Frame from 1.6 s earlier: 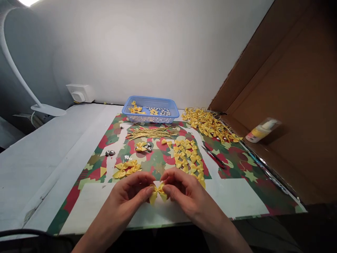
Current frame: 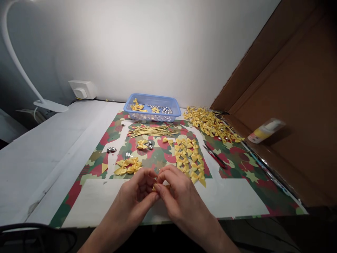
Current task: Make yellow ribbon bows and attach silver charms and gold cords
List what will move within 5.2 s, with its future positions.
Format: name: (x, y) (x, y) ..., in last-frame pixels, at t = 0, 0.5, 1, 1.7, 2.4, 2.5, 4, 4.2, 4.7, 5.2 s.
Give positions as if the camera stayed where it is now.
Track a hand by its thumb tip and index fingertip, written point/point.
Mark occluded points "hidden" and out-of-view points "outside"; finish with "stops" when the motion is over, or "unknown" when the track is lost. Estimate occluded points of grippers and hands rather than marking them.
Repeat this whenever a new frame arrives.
yellow ribbon bow: (155, 188) (156, 181) (157, 182) (170, 144) stops
yellow ribbon bow: (142, 144) (142, 144) (142, 144) (142, 144) (142, 144) (142, 144) (157, 187) (157, 186) (161, 191) (162, 193)
left hand: (161, 189)/(160, 179) (158, 181)/(152, 172) (158, 178)/(154, 174) (152, 175)/(155, 171) (154, 180)/(159, 184) (154, 180)/(159, 182) (151, 178)/(153, 176) (156, 186)/(154, 178) (159, 191)/(159, 185) (160, 192)/(159, 198)
right hand: (160, 184)/(160, 191) (159, 180)/(161, 183) (162, 173)/(163, 185) (171, 141)/(173, 141) (157, 137)/(157, 136) (146, 140)/(147, 138) (157, 178)/(158, 179) (160, 181)/(159, 182) (161, 182)/(160, 188) (170, 188)/(167, 196)

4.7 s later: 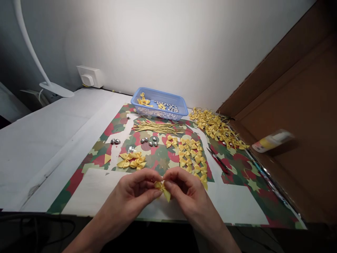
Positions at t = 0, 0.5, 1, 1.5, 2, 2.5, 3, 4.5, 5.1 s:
yellow ribbon bow: (163, 188) (164, 190) (164, 193) (161, 186) (158, 183) (162, 182) (159, 185) (162, 180) (160, 188)
left hand: (162, 188)/(163, 182) (163, 190)/(161, 196) (165, 189)/(158, 197) (163, 188)/(160, 175) (162, 185)/(162, 178) (164, 186)/(161, 174) (160, 172)/(156, 193) (163, 177)/(158, 172) (164, 184)/(160, 176)
right hand: (165, 180)/(163, 185) (173, 186)/(169, 194) (172, 182)/(170, 192) (168, 187)/(162, 190) (165, 177)/(163, 187) (168, 175)/(169, 188) (168, 179)/(166, 194) (166, 171)/(168, 186) (171, 168)/(169, 187)

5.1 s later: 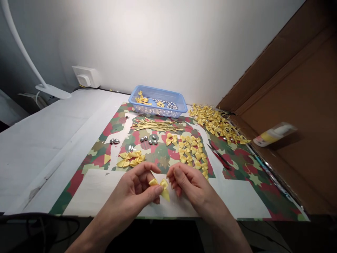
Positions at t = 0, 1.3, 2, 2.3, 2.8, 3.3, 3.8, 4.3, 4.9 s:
yellow ribbon bow: (161, 186) (162, 186) (173, 147) stops
yellow ribbon bow: (136, 155) (136, 155) (136, 155) (136, 155) (136, 156) (155, 180) (163, 183) (165, 182) (169, 187)
left hand: (165, 183)/(160, 174) (163, 172)/(160, 162) (156, 168)/(158, 162) (161, 181)/(163, 192) (167, 203)/(158, 221) (150, 169)/(149, 160) (157, 179)/(164, 179) (161, 184)/(165, 178) (165, 185)/(166, 176)
right hand: (171, 166)/(170, 185) (163, 178)/(166, 189) (175, 142)/(178, 145) (174, 148)/(172, 152) (146, 154)/(146, 159) (168, 171)/(166, 185) (166, 184)/(164, 185) (172, 182)/(168, 167) (175, 177)/(170, 181)

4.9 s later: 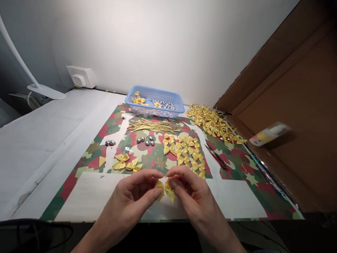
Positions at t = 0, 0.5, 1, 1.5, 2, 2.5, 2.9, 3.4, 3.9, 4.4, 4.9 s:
yellow ribbon bow: (165, 189) (168, 196) (166, 194) (165, 192) (164, 190) (163, 188) (162, 194) (160, 191) (160, 192) (161, 189) (161, 186)
left hand: (162, 187)/(163, 178) (164, 192)/(162, 201) (162, 189)/(160, 198) (163, 193)/(162, 174) (162, 190)/(161, 175) (165, 190)/(159, 174) (164, 182)/(161, 192) (160, 177)/(160, 178) (161, 181)/(157, 173) (162, 184)/(158, 167) (164, 184)/(157, 171)
right hand: (171, 178)/(167, 183) (177, 190)/(173, 199) (175, 190)/(174, 196) (168, 191)/(163, 194) (168, 187)/(162, 197) (167, 183)/(166, 185) (165, 177)/(170, 196) (163, 176)/(166, 196) (163, 178)/(168, 196) (167, 177)/(166, 186) (161, 174)/(166, 188)

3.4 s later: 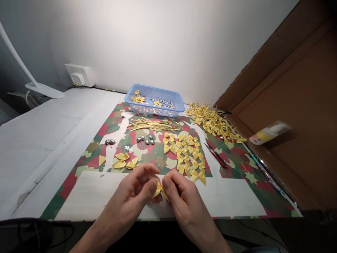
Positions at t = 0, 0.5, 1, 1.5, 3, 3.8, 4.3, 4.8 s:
yellow ribbon bow: (161, 190) (161, 190) (162, 187) (162, 184) (173, 166) hidden hidden (168, 154)
yellow ribbon bow: (133, 164) (133, 164) (133, 164) (133, 164) (133, 164) (133, 164) (133, 164) (154, 172)
left hand: (160, 176)/(160, 177) (161, 180)/(157, 172) (162, 183)/(158, 166) (165, 183)/(157, 170) (140, 159)/(147, 158) (170, 234)/(161, 250) (160, 228)/(145, 243) (143, 167)/(147, 165)
right hand: (164, 175)/(167, 194) (163, 177)/(168, 195) (167, 176)/(166, 185) (161, 172)/(166, 187) (178, 160)/(177, 152) (155, 161)/(150, 164) (149, 159)/(142, 166) (160, 170)/(166, 181)

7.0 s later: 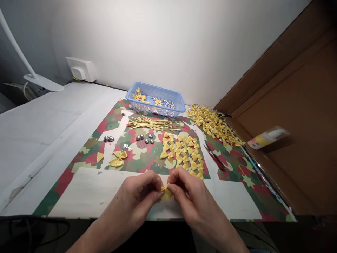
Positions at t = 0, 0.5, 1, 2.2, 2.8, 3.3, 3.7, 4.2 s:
yellow ribbon bow: (165, 192) (165, 187) (160, 188) (171, 175) (165, 163) stops
yellow ribbon bow: (118, 158) (118, 158) (118, 158) (118, 158) (118, 158) (118, 158) (129, 154) (159, 185)
left hand: (162, 189)/(159, 197) (165, 187)/(164, 178) (166, 186)/(163, 182) (161, 180)/(162, 169) (157, 178)/(160, 181) (171, 237)/outside (161, 199)/(149, 220) (157, 178)/(155, 175)
right hand: (173, 183)/(174, 193) (171, 180)/(170, 184) (165, 178)/(167, 192) (175, 165)/(180, 181) (182, 158)/(177, 162) (127, 156)/(122, 157) (137, 154)/(136, 158) (170, 177)/(161, 184)

